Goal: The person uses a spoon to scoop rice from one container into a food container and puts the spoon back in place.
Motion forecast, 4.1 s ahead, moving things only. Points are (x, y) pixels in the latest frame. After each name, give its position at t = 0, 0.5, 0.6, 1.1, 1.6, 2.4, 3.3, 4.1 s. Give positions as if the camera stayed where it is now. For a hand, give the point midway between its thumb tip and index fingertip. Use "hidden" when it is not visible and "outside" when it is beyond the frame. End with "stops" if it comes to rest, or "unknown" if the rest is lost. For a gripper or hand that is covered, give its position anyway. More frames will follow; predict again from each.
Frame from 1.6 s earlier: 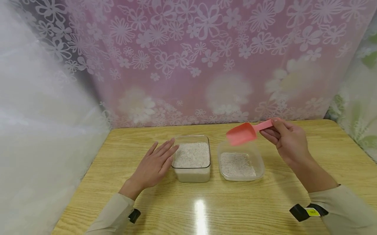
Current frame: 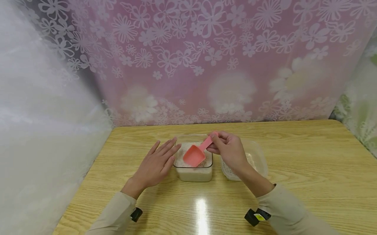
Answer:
pink plastic scoop: (197, 153) (195, 155) (195, 155) (194, 155) (195, 153) (202, 147) (226, 139) (261, 142)
right hand: (213, 135) (211, 138) (210, 138) (212, 138) (216, 137) (225, 134) (251, 129) (289, 134)

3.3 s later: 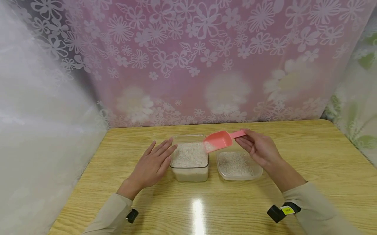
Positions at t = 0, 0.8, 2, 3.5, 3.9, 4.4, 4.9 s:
pink plastic scoop: (222, 139) (256, 142) (265, 142) (262, 141) (258, 135) (235, 135) (209, 143)
right hand: (246, 129) (283, 134) (292, 133) (287, 129) (288, 126) (263, 124) (235, 130)

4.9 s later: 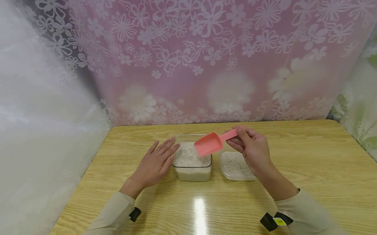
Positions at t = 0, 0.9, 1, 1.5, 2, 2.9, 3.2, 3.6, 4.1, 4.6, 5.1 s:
pink plastic scoop: (213, 143) (195, 156) (195, 156) (192, 156) (192, 154) (197, 151) (204, 147) (221, 142) (255, 144) (271, 149) (273, 150)
right hand: (239, 129) (214, 141) (213, 141) (209, 140) (213, 140) (221, 139) (230, 137) (248, 133) (283, 137) (301, 142) (304, 141)

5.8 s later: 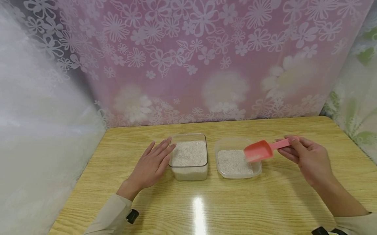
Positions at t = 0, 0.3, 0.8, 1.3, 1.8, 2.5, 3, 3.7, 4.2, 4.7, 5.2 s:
pink plastic scoop: (263, 150) (259, 152) (256, 150) (242, 139) (217, 142) (201, 150) (193, 156) (189, 155) (192, 153) (201, 145) (223, 138)
right hand: (290, 138) (284, 139) (279, 137) (271, 127) (243, 127) (217, 134) (209, 141) (208, 141) (216, 141) (227, 135) (250, 129)

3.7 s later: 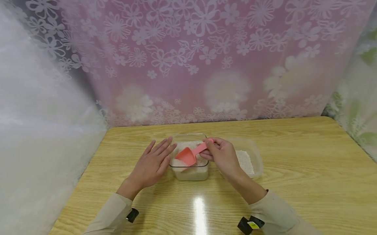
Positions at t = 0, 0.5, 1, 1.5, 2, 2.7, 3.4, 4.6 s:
pink plastic scoop: (190, 155) (193, 153) (202, 146) (224, 138) (240, 143) (240, 152) (242, 159) (245, 150)
right hand: (209, 141) (217, 142) (228, 136) (251, 130) (267, 137) (264, 142) (267, 145) (272, 140)

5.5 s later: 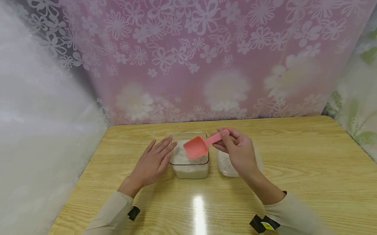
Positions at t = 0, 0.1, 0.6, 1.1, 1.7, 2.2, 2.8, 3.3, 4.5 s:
pink plastic scoop: (200, 146) (198, 148) (192, 153) (191, 154) (193, 151) (198, 148) (210, 140) (234, 139) (246, 151)
right hand: (222, 131) (217, 133) (206, 139) (208, 138) (218, 137) (222, 136) (236, 130) (261, 132) (272, 140)

